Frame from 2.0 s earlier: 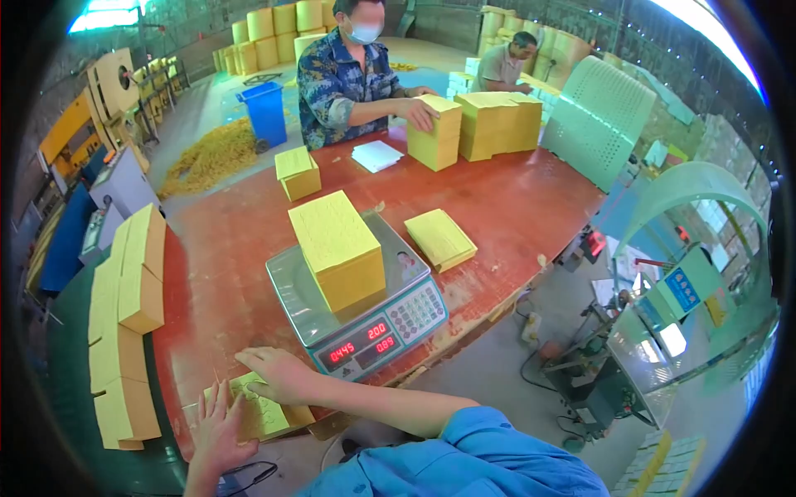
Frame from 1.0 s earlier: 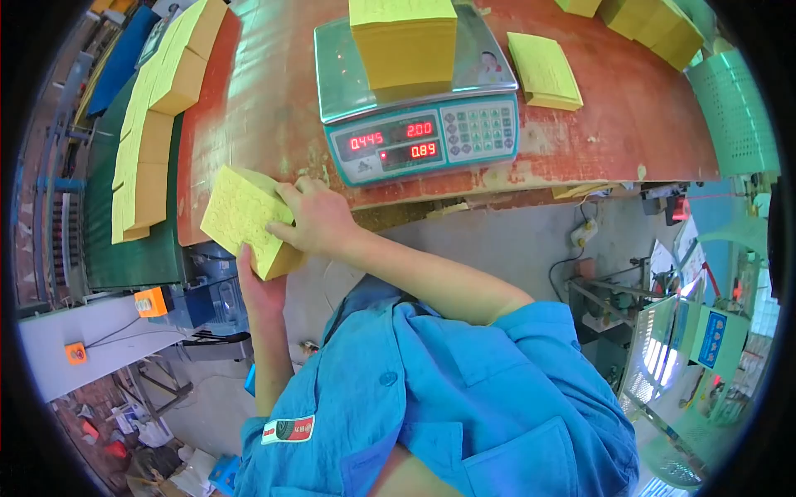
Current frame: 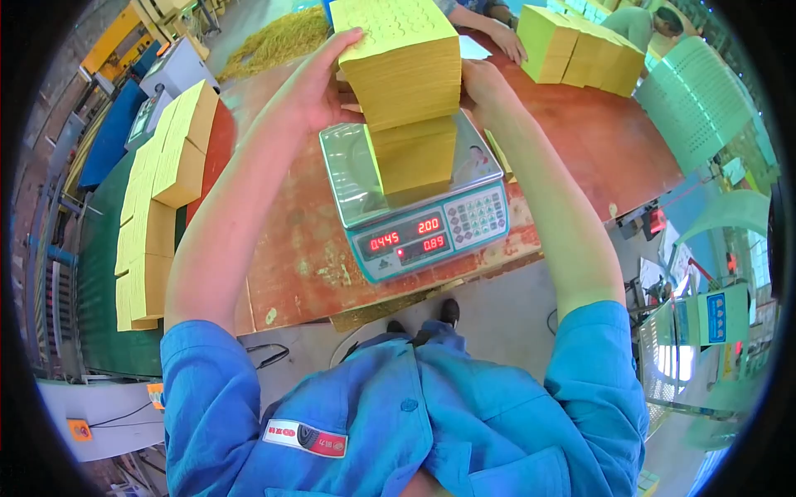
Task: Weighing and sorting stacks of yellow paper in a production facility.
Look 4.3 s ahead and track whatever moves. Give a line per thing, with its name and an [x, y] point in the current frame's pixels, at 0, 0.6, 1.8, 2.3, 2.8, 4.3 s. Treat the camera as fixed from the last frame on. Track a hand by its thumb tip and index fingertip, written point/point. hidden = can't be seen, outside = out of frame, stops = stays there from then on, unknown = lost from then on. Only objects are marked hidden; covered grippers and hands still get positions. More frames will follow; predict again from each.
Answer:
thick stack of yellow paper: [400, 62] [402, 84] hidden hidden [403, 71] [403, 71]
left hand: [360, 28]/[368, 51] [365, 45]/[362, 67] unknown
right hand: [443, 57]/[430, 63] [438, 78]/[429, 93] [575, 187]/[583, 178] [576, 187]/[583, 178] [572, 190]/[579, 181] [564, 202]/[565, 191]

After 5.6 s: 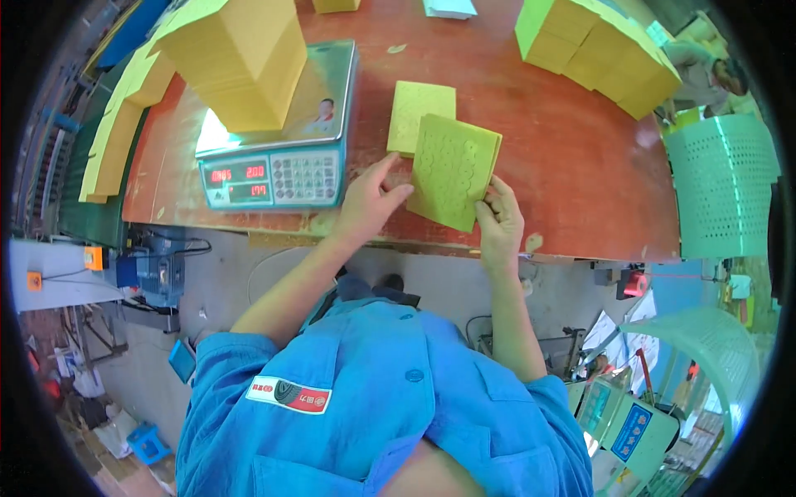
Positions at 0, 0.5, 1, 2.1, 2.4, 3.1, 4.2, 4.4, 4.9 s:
thin bundle of yellow sheets: [454, 170] [469, 185] [466, 190] outside outside outside hidden hidden outside
left hand: [408, 190]/[396, 153] [425, 185]/[431, 165] [433, 189]/[441, 177] outside outside outside [168, 212]/[163, 197] [168, 212]/[163, 198] [144, 105]/[147, 80]
right hand: [479, 206]/[483, 179] [485, 211]/[490, 190] [478, 208]/[485, 196] outside outside outside [507, 202]/[518, 190] unknown

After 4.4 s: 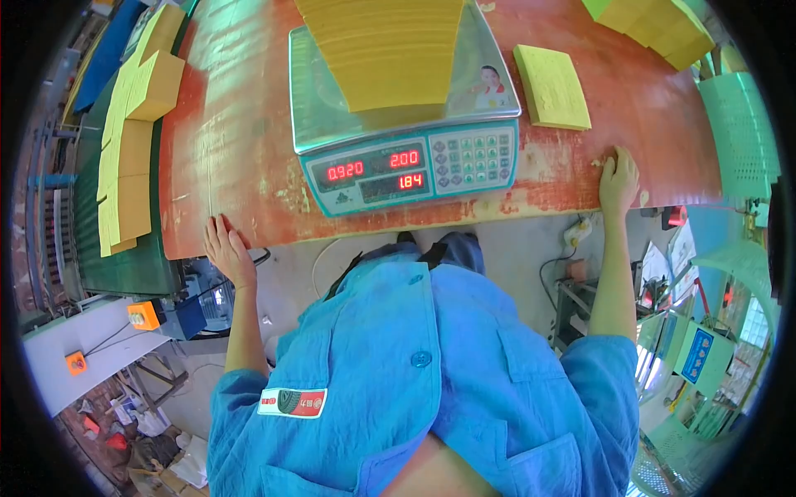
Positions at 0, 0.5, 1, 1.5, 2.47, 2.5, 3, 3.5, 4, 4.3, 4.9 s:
thin bundle of yellow sheets: hidden outside outside outside [615, 138] [615, 133] [607, 91] [549, 87] stops
loose yellow paper sheet: hidden hidden hidden hidden [536, 142] [536, 142] [543, 161] [561, 189] [600, 109] [590, 88] hidden
left hand: [231, 232]/[217, 217] [233, 74]/[237, 25] outside outside [527, 220]/[530, 195] [527, 221]/[529, 195] [538, 225]/[548, 200] [548, 228]/[560, 213] [489, 180]/[471, 105] outside outside

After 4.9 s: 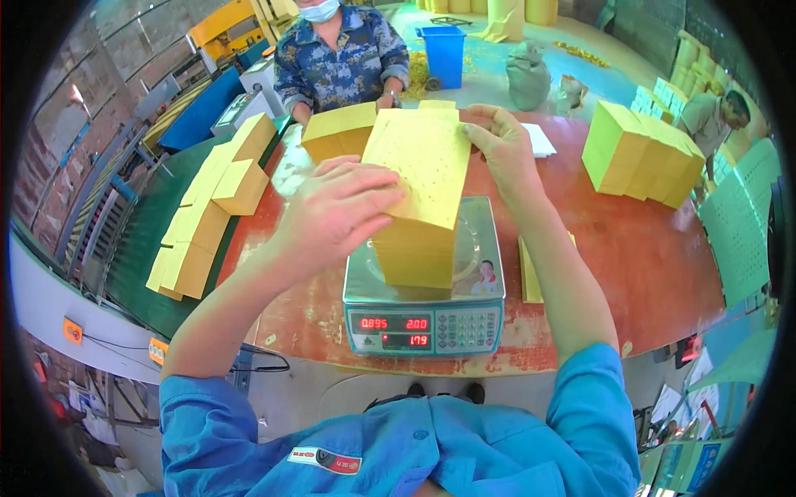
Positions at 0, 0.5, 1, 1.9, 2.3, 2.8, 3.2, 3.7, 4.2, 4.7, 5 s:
thick stack of yellow paper: [417, 193] [417, 193] [417, 193] [394, 214] [397, 217] [423, 249] [623, 289] [623, 282] [607, 285] [659, 243] [639, 249]
thick stack of yellow paper: [417, 261] [417, 261] [417, 261] [410, 289] [404, 294] [456, 312] [643, 298] [656, 276] [647, 277] [626, 265] [604, 259]
left hand: [382, 218]/[393, 188] [385, 185]/[394, 175] [395, 182]/[406, 169] [379, 178]/[385, 185] [371, 187]/[380, 197] [367, 217]/[389, 223] [601, 277]/[593, 258] [606, 287]/[595, 255] [579, 297]/[574, 286] [654, 224]/[646, 201] [638, 230]/[631, 211]
right hand: [467, 123]/[469, 112] [450, 104]/[451, 86] [455, 107]/[454, 97] [464, 192]/[442, 201] [465, 302]/[450, 297] [483, 320]/[464, 317] [665, 301]/[659, 284] [668, 308]/[674, 283] [675, 280]/[662, 271] [666, 270]/[653, 258] [655, 267]/[640, 258]

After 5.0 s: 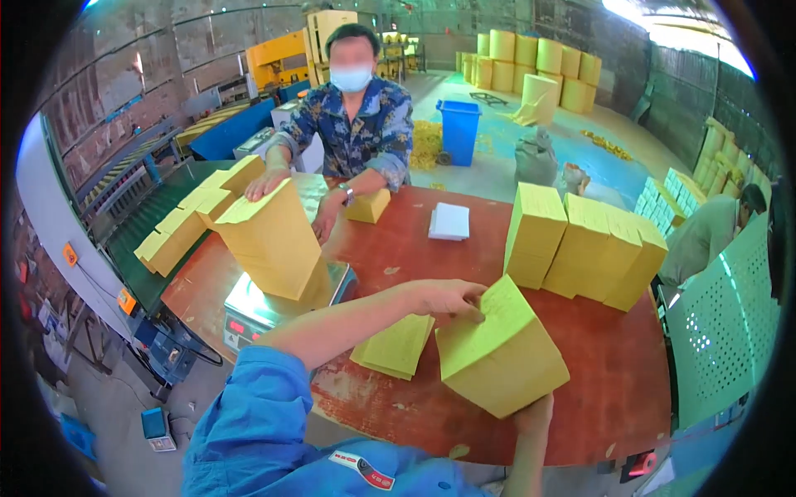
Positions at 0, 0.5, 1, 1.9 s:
thick stack of yellow paper: [507, 348] [518, 313] [586, 316] [679, 292]
thick stack of yellow paper: [466, 350] [541, 367] [595, 366] [668, 328]
left hand: [483, 324]/[496, 304] [504, 292]/[504, 304] [585, 298]/[578, 308] [686, 278]/[668, 283]
right hand: [550, 375]/[535, 361] [558, 379]/[545, 377] [603, 353]/[597, 350] [658, 341]/[673, 338]

